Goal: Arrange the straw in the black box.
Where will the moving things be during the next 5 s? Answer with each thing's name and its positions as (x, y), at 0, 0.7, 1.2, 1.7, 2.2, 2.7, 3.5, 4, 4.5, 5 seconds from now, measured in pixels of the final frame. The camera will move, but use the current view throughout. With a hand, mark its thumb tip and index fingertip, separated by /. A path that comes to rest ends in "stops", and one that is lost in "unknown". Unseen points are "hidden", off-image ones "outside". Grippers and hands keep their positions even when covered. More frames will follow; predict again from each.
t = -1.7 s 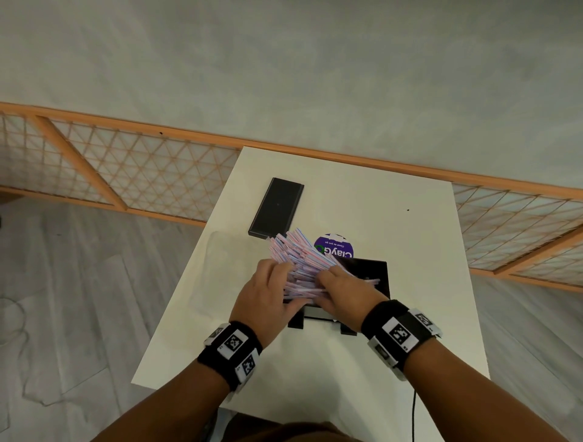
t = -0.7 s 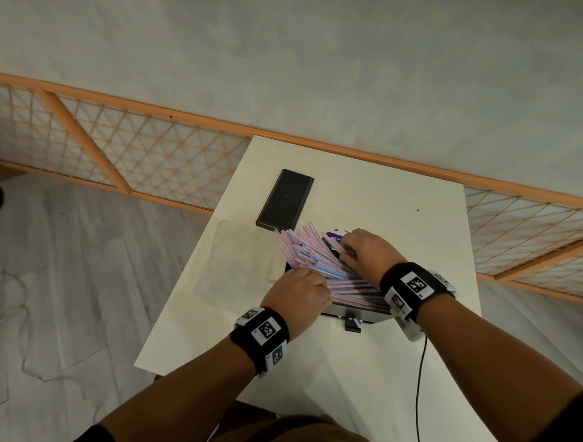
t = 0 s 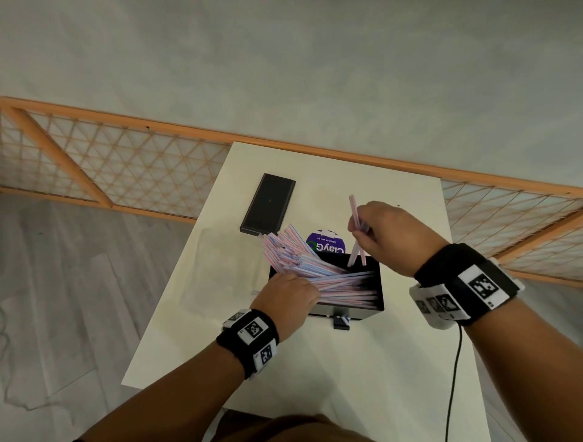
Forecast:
bunch of pink and blue striped straws: (317, 272) (297, 265) (304, 268) (314, 269) (312, 267) (308, 272) (307, 264) (306, 262) (309, 264) (312, 266)
left hand: (316, 296)/(315, 299) (291, 302)/(284, 293) (278, 281)/(287, 272) (302, 299)/(300, 282) (307, 300)/(301, 307) (301, 297)/(296, 293) (303, 298)/(302, 281) (300, 305)/(317, 284) (291, 308)/(302, 287) (290, 307)/(300, 300)
right hand: (357, 233)/(356, 234) (310, 284)/(305, 269) (332, 294)/(329, 295) (321, 311)/(326, 297) (323, 315)/(325, 288) (332, 286)/(331, 272) (306, 300)/(317, 298) (320, 317)/(323, 293) (321, 315)/(321, 284) (342, 295)/(337, 288)

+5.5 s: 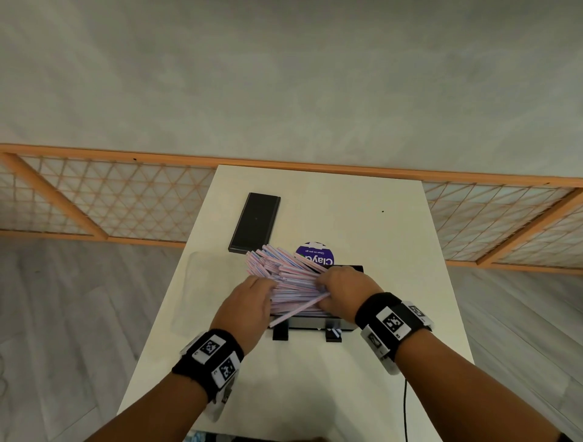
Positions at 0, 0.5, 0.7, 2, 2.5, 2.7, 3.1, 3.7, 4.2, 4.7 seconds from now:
bunch of pink and blue striped straws: (293, 283) (294, 282) (293, 279) (285, 280) (291, 283) (290, 279) (295, 286) (294, 289) (305, 296) (270, 279)
left hand: (268, 292)/(275, 286) (286, 305)/(282, 286) (298, 324)/(297, 313) (291, 314)/(294, 281) (292, 318)/(292, 305) (291, 309)/(292, 303) (299, 318)/(290, 301) (290, 323)/(286, 318) (294, 320)/(287, 313) (285, 321)/(278, 323)
right hand: (318, 298)/(320, 290) (316, 296)/(318, 292) (304, 297)/(312, 279) (306, 326)/(308, 294) (305, 300)/(309, 298) (302, 296)/(305, 293) (292, 276)/(297, 257) (295, 264)/(301, 258) (293, 238)/(303, 235) (272, 300)/(277, 289)

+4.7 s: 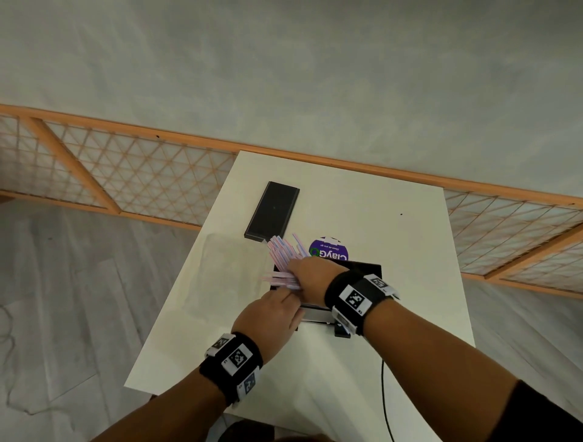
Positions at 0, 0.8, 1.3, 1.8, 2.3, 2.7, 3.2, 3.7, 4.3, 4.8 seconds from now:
bunch of pink and blue striped straws: (290, 268) (304, 273) (313, 279) (295, 270) (295, 274) (308, 284) (311, 282) (327, 291) (328, 292) (291, 285)
left hand: (302, 310)/(293, 312) (309, 285)/(279, 248) (317, 305)/(311, 268) (299, 310)/(303, 285) (302, 312)/(306, 290) (299, 319)/(308, 295) (297, 322)/(308, 303) (295, 322)/(304, 295) (301, 311)/(300, 294) (301, 312)/(283, 293)
right hand: (290, 289)/(295, 278) (313, 295)/(313, 273) (316, 264)/(311, 254) (272, 271)/(285, 245) (276, 267)/(278, 255) (289, 267)/(297, 256) (296, 251)/(303, 255) (316, 231)/(324, 236) (331, 243)/(347, 246) (289, 276)/(286, 270)

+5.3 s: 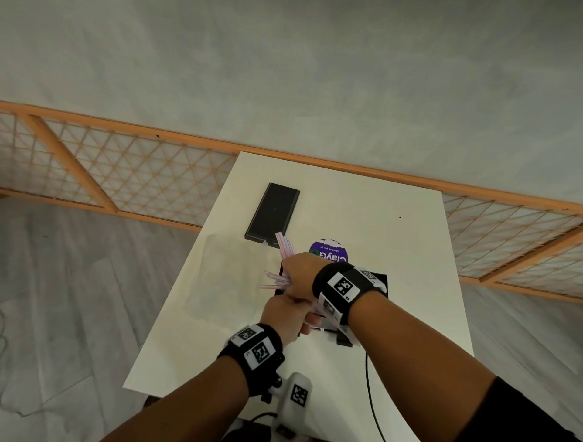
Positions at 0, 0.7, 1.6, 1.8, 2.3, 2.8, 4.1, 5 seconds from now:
bunch of pink and blue striped straws: (286, 277) (311, 288) (327, 289) (322, 289) (318, 291) (317, 287) (318, 296) (337, 298)
left hand: (314, 303)/(314, 311) (308, 292)/(314, 301) (318, 276)/(285, 263) (316, 278)/(277, 251) (320, 315)/(309, 269) (318, 307)/(309, 261) (308, 317)/(310, 294) (320, 307)/(309, 280)
right hand: (285, 286)/(292, 279) (317, 278)/(313, 262) (346, 309)/(344, 291) (338, 285)/(334, 267) (328, 275)/(321, 271) (327, 289)/(327, 278) (289, 276)/(296, 278) (322, 237)/(327, 241)

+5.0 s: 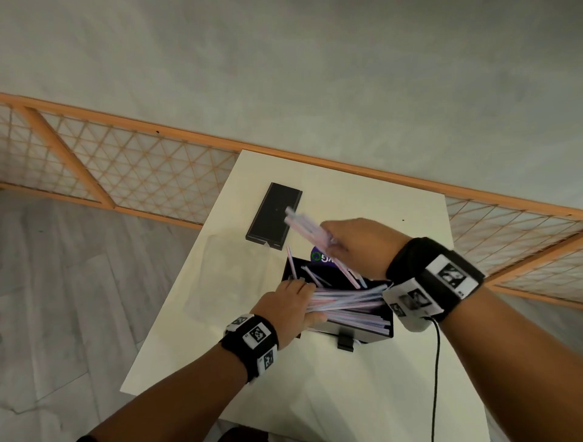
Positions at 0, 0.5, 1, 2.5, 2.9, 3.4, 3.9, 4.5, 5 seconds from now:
bunch of pink and blue striped straws: (342, 305) (316, 300) (316, 292) (316, 296) (317, 298) (314, 302) (315, 300) (317, 293) (330, 296)
single pink striped straw: (291, 263) (291, 263) (291, 263) (291, 263) (291, 263) (291, 263) (291, 263) (294, 250) (300, 237)
left hand: (323, 313)/(312, 284) (313, 306)/(306, 295) (302, 302)/(275, 308) (321, 315)/(306, 260) (315, 314)/(310, 279) (311, 316)/(302, 287) (314, 317)/(300, 284) (299, 249)/(297, 238) (262, 206)/(265, 201)
right hand: (328, 243)/(334, 248) (318, 287)/(315, 283) (321, 294)/(324, 275) (310, 327)/(322, 289) (311, 324)/(316, 297) (310, 326)/(303, 298) (307, 318)/(305, 294) (330, 295)/(329, 282) (371, 292)/(365, 277)

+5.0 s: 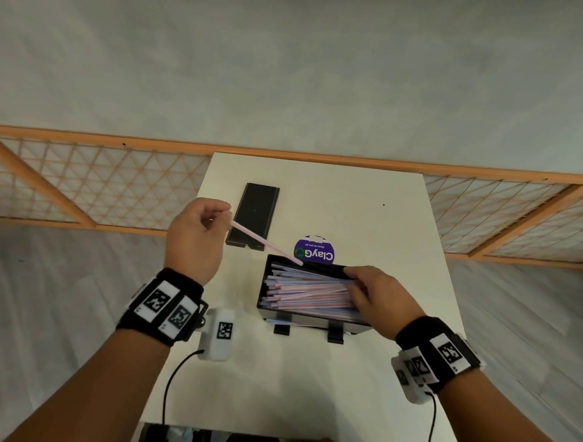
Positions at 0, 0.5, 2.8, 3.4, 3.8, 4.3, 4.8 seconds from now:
single pale striped straw: (287, 324) hidden (283, 335) (303, 297) hidden hidden hidden
left hand: (227, 212)/(229, 207) (271, 260)/(267, 256) (243, 338)/(245, 335) (257, 270)/(263, 266) (284, 276)/(283, 274) (318, 322)/(309, 289) (312, 321)/(307, 284)
right hand: (352, 285)/(345, 270) (346, 304)/(341, 292) (338, 321)/(323, 314) (379, 286)/(363, 282) (330, 318)/(331, 302) (313, 338)/(317, 299) (308, 333)/(308, 301)

